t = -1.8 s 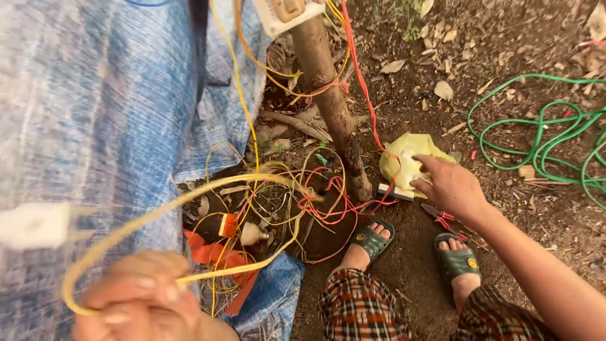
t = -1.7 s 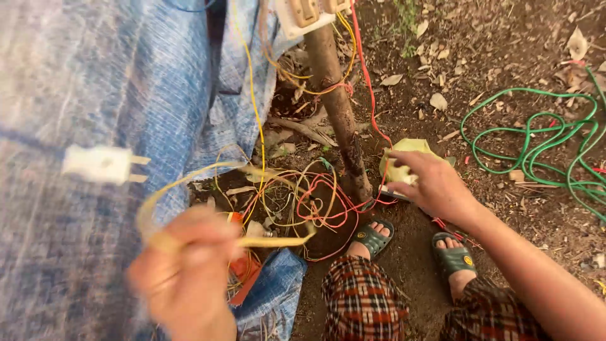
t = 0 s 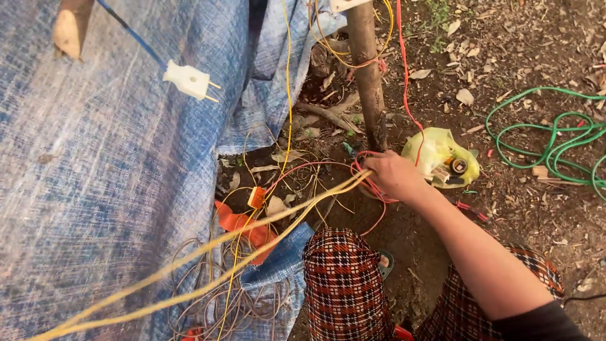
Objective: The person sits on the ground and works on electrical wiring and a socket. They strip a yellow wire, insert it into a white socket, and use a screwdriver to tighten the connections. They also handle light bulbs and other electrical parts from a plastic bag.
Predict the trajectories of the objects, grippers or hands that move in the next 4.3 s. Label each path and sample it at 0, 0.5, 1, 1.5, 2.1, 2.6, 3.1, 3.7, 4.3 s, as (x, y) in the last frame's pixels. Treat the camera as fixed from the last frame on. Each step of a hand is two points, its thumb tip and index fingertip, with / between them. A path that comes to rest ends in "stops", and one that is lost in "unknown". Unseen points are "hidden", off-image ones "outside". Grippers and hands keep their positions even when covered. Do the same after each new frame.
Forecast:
yellow twin wire: (227, 242) (295, 178) (391, 205) (349, 189) (247, 189) (238, 228) (362, 149) (398, 143) (432, 140)
right hand: (372, 176)/(370, 174) (359, 166)/(350, 164) (378, 156)/(369, 156) (363, 194)/(367, 191) (378, 186)/(390, 191) (413, 177)/(412, 182) (382, 167)/(379, 167) (443, 154)/(449, 152) (442, 140)/(436, 124)

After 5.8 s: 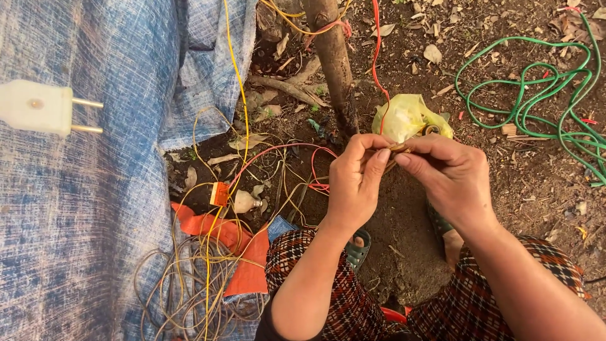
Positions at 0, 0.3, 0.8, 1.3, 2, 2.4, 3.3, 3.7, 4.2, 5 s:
yellow twin wire: (397, 149) (400, 151) (396, 149) (400, 160) (399, 164) (400, 167) (400, 167) (397, 165) (402, 167) (394, 155)
left hand: (383, 149)/(386, 148) (392, 156)/(395, 152) (392, 154)/(395, 150) (398, 161)/(399, 154) (392, 156)/(390, 158) (397, 159)/(391, 158) (398, 160)/(393, 162) (389, 158)/(387, 164) (399, 160)/(394, 164) (391, 155)/(391, 156)
right hand: (403, 153)/(399, 151) (405, 153)/(405, 147) (405, 153)/(406, 144) (410, 155)/(407, 147) (407, 160)/(404, 150) (411, 157)/(408, 153) (406, 157)/(404, 152) (450, 122)/(452, 127) (408, 156)/(407, 153) (410, 160)/(403, 151)

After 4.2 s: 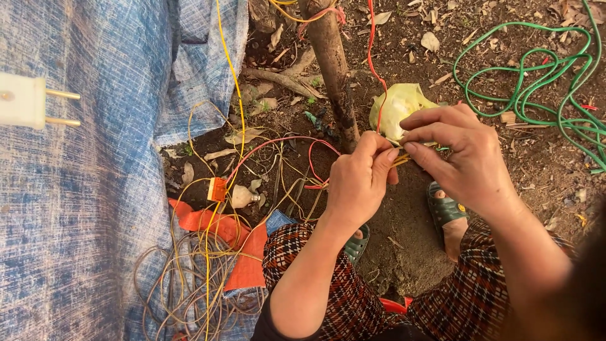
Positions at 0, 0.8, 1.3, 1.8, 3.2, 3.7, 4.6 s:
yellow twin wire: (399, 157) (390, 145) (392, 146) (392, 151) (405, 152) (408, 155) (404, 147)
left hand: (395, 151)/(391, 154) (387, 146)/(387, 146) (401, 151)/(401, 157) (399, 154)/(402, 167) (406, 156)/(410, 166) (416, 159)/(412, 188) (404, 149)/(414, 156)
right hand: (405, 146)/(404, 142) (407, 150)/(400, 140) (408, 146)/(411, 142) (421, 143)/(423, 130) (412, 161)/(409, 144) (484, 103)/(492, 98) (430, 144)/(427, 138)

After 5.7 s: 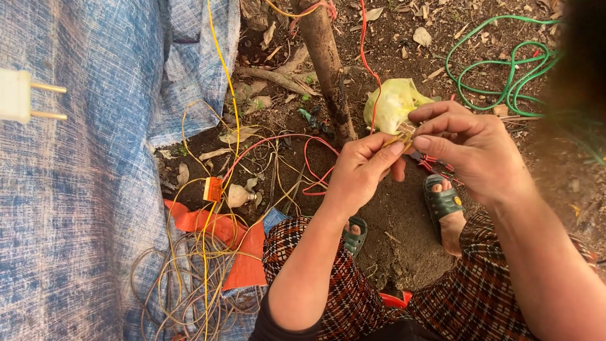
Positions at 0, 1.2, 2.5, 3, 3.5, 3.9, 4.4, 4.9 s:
yellow twin wire: (401, 140) (407, 144) (394, 144) (393, 142) (392, 145) (396, 141) (371, 154) (387, 191)
left hand: (401, 145)/(411, 157) (405, 151)/(424, 160) (394, 151)/(409, 139) (390, 143)/(401, 139) (385, 140)/(392, 144) (396, 148)/(399, 140) (377, 157)/(383, 154) (413, 190)/(417, 193)
right hand: (415, 145)/(413, 139) (413, 154)/(404, 149) (407, 144)/(404, 133) (406, 139)/(410, 127) (412, 138)/(412, 136) (419, 134)/(417, 128) (403, 145)/(396, 139) (470, 95)/(464, 92)

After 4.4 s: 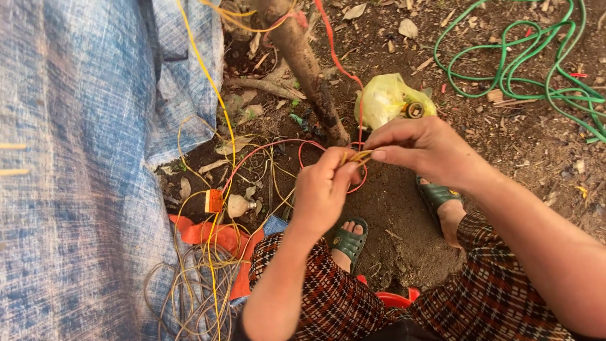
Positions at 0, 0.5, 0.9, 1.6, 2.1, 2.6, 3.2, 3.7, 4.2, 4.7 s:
yellow twin wire: (358, 156) (386, 188) (399, 221) (381, 193) stops
yellow plastic bag of parts: (392, 100) (392, 100) (416, 94) (401, 100) (390, 110) (394, 115) (396, 113) (396, 105) (394, 113) (396, 117)
small white socket: hidden hidden (418, 109) (418, 109) (418, 109) (411, 114) (404, 119) (388, 112) (368, 111) (366, 115)
left hand: (352, 165)/(359, 160) (402, 189)/(408, 192) (417, 95)/(400, 81) (353, 43)/(356, 46) (373, 143)/(377, 131) (373, 131)/(359, 112) (376, 133)/(358, 116) (381, 129)/(375, 124) (365, 127)/(339, 125) (365, 133)/(349, 127)
right hand: (375, 151)/(368, 146) (449, 89)/(444, 86) (438, 115)/(435, 115) (411, 187)/(395, 202) (408, 119)/(406, 118) (375, 147)/(387, 142) (405, 138)/(415, 134) (394, 130)/(391, 120) (385, 122)/(386, 125) (384, 126)/(384, 126)

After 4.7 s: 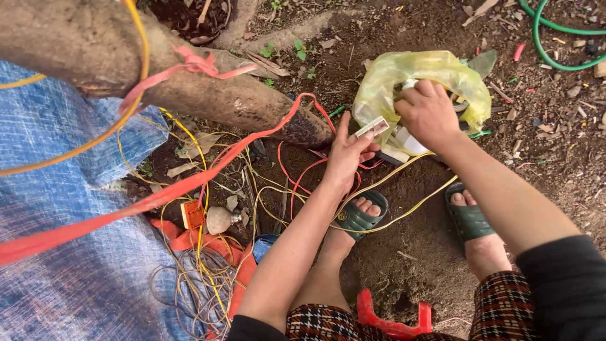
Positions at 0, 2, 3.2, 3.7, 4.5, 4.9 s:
yellow plastic bag of parts: (421, 95) (422, 107) stops
small white socket: (371, 128) hidden (470, 265) (469, 261) (459, 255) (457, 250)
left hand: (370, 136)/(348, 115) outside (432, 221)/(452, 180) (432, 213)/(455, 184) (434, 218)/(452, 181) (433, 213)/(444, 181)

